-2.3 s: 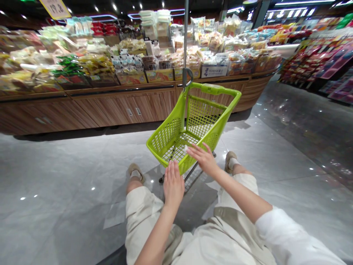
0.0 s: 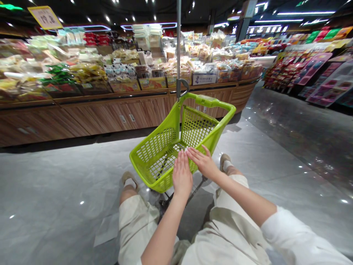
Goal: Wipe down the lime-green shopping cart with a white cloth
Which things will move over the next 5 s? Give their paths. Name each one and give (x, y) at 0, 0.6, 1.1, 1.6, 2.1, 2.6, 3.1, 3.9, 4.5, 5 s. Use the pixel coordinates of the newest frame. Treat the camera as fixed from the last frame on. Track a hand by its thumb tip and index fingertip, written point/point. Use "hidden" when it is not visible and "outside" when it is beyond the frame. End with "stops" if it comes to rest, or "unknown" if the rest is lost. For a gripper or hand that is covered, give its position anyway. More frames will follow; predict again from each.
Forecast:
small white cloth: (187, 150) (186, 150) (186, 149) (194, 142) (208, 129) (217, 122) (215, 123) (201, 138) (204, 135) (197, 143)
right hand: (197, 160)/(185, 152) (198, 158)/(185, 152) (196, 160)/(184, 151) (202, 152)/(191, 143) (214, 141)/(206, 130) (222, 133)/(214, 122) (224, 132)/(213, 123) (209, 149)/(198, 138) (211, 147)/(201, 135) (201, 144)/(198, 140)

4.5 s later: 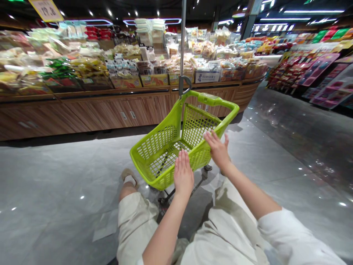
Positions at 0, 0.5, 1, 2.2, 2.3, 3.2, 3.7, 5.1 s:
small white cloth: (206, 134) (199, 142) (189, 145) (214, 125) (199, 137) (199, 138) (187, 146) (187, 147)
right hand: (213, 146)/(204, 134) (203, 143)/(200, 139) (195, 158)/(186, 148) (217, 137)/(211, 125) (204, 150)/(196, 139) (209, 146)/(196, 140) (194, 160)/(183, 149) (201, 155)/(188, 149)

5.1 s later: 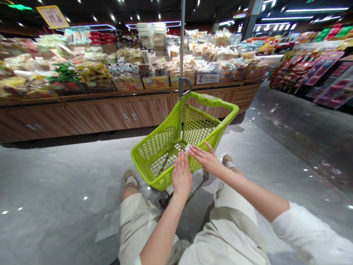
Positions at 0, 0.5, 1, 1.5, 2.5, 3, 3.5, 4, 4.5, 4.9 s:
small white cloth: (188, 149) (191, 145) (213, 127) (220, 120) (188, 148) (188, 147) (206, 132) (221, 119) (212, 129) (188, 146)
left hand: (187, 170)/(185, 153) (188, 170)/(186, 152) (193, 169)/(186, 152) (194, 170)/(186, 152) (193, 171)/(186, 153) (193, 170)/(186, 152) (196, 171)/(186, 152) (195, 170)/(186, 152) stops
right hand: (202, 157)/(188, 151) (199, 157)/(188, 148) (217, 140)/(210, 128) (229, 129)/(219, 120) (201, 159)/(187, 152) (197, 160)/(185, 150) (212, 144)/(202, 135) (228, 128)/(220, 120) (220, 133)/(209, 129) (196, 160)/(184, 152)

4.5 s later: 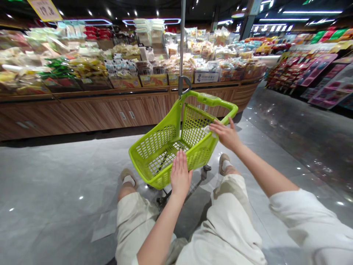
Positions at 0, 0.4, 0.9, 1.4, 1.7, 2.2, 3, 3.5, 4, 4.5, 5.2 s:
small white cloth: (210, 127) (185, 145) (201, 133) (216, 120) (185, 147) (202, 133) (211, 127) (184, 148) (206, 133) (222, 123) (209, 128)
right hand: (218, 132)/(207, 128) (194, 159)/(182, 151) (206, 146)/(196, 137) (224, 129)/(215, 122) (193, 159)/(180, 152) (207, 144)/(197, 135) (217, 131)/(211, 125) (189, 160)/(179, 152) (211, 144)/(202, 135) (232, 130)/(221, 124) (221, 139)/(208, 130)

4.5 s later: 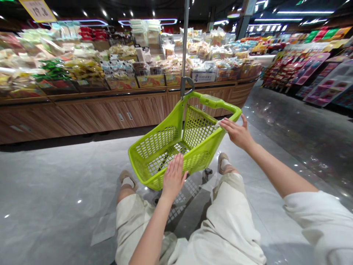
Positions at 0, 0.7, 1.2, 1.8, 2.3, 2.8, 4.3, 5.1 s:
small white cloth: (219, 123) (206, 128) (206, 128) (208, 128) (211, 130) (215, 129) (223, 127) (211, 133)
left hand: (186, 171)/(182, 155) (210, 149)/(203, 130) (208, 152)/(204, 132) (213, 154)/(206, 134) (214, 156)/(208, 136) (216, 156)/(209, 136) stops
right hand: (229, 129)/(219, 123) (218, 138)/(206, 130) (206, 141)/(200, 132) (211, 143)/(202, 134) (214, 146)/(206, 134) (219, 144)/(210, 131) (229, 142)/(218, 129) (226, 144)/(211, 136)

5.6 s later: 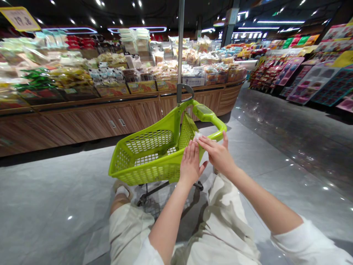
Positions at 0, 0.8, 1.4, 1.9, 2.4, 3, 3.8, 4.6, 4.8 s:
small white cloth: (198, 137) (213, 129) (216, 127) (216, 125) (216, 127) (216, 126) (197, 137) (218, 154) (194, 156)
left hand: (206, 161)/(197, 142) (209, 162)/(198, 142) (209, 162)/(198, 142) (209, 163)/(197, 143) (209, 162)/(198, 143) (209, 163)/(197, 143) (208, 163)/(197, 144) (178, 153)/(184, 156) (164, 143)/(167, 152)
right hand: (210, 149)/(196, 141) (225, 139)/(213, 128) (221, 142)/(209, 131) (231, 138)/(216, 129) (232, 139)/(216, 130) (231, 137)/(217, 127) (208, 151)/(195, 143) (222, 148)/(211, 151) (202, 155)/(191, 156)

